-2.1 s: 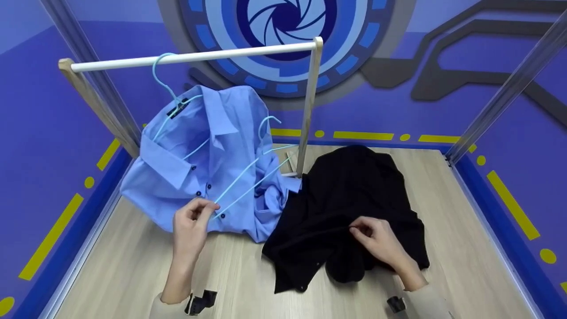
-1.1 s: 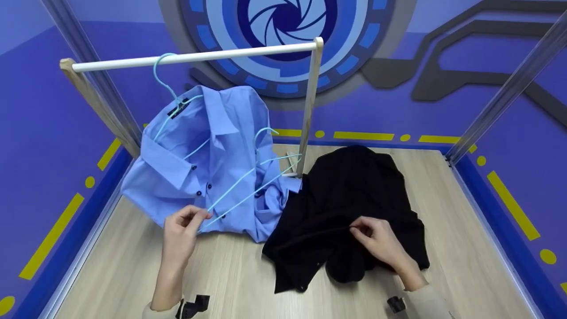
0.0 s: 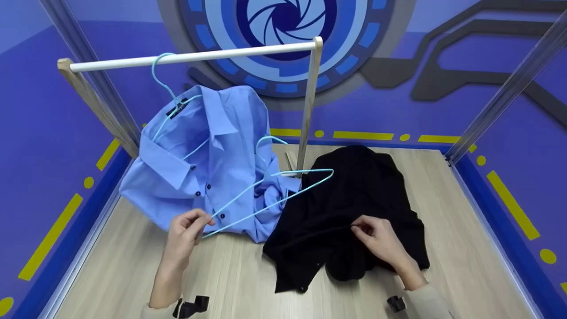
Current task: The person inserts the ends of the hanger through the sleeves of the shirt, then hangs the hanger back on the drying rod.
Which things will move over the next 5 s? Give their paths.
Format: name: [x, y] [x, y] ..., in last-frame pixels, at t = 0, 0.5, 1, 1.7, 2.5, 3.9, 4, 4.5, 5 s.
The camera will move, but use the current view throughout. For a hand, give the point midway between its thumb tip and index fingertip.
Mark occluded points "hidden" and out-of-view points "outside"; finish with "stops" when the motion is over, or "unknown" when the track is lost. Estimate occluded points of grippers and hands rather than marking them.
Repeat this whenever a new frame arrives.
light blue wire hanger: [268, 180] [275, 185] [280, 191] [284, 196] [285, 199] [288, 212] [288, 212] [288, 214] [289, 220]
left hand: [216, 224] [219, 226] [221, 229] [223, 231] [225, 232] [226, 237] stops

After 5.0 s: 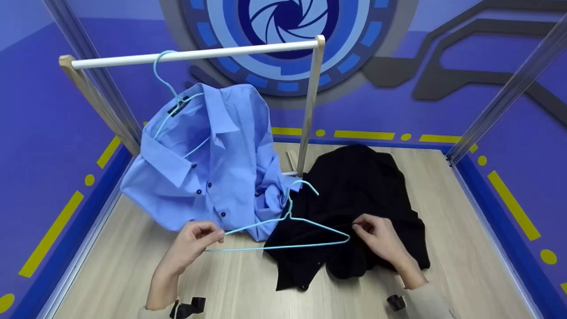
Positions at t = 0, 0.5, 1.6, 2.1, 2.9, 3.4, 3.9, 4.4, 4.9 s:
light blue wire hanger: [290, 219] [296, 219] [306, 221] [309, 221] [314, 221] [316, 222] [318, 223] stops
left hand: [227, 240] [237, 240] [249, 242] [252, 241] [256, 241] [259, 241] [260, 241] [263, 241] [267, 240]

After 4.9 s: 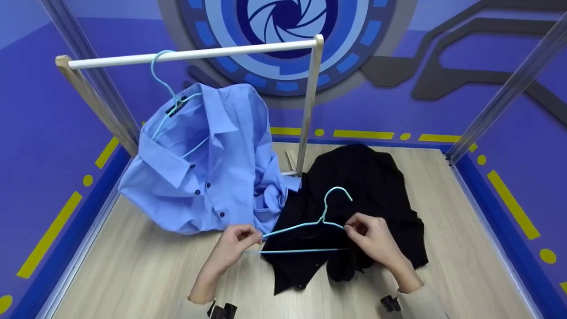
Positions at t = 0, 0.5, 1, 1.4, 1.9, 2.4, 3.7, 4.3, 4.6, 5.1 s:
light blue wire hanger: [322, 223] [326, 223] [330, 223] [333, 220] [335, 219] stops
left hand: [265, 241] [269, 241] [272, 240] [276, 238] [278, 237] [280, 237] [280, 236] [279, 235] [275, 232] [273, 226]
right hand: [348, 231] [347, 230] [344, 227] [341, 223] stops

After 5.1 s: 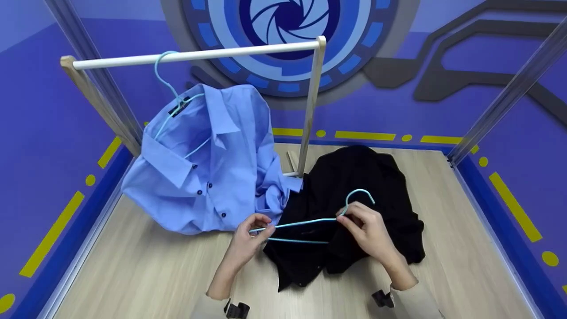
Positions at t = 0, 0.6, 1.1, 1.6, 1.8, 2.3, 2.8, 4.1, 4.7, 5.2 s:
left hand: [275, 226] [270, 226] [277, 235] [282, 242] [282, 244] [281, 243] [276, 237] [268, 223] [269, 224] [271, 229]

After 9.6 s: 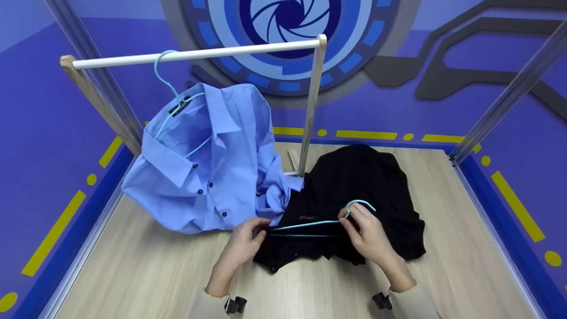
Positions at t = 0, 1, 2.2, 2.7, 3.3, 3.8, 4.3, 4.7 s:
left hand: [270, 230] [278, 235] [285, 235] [284, 234] [283, 232] [280, 230] [281, 231] [282, 234]

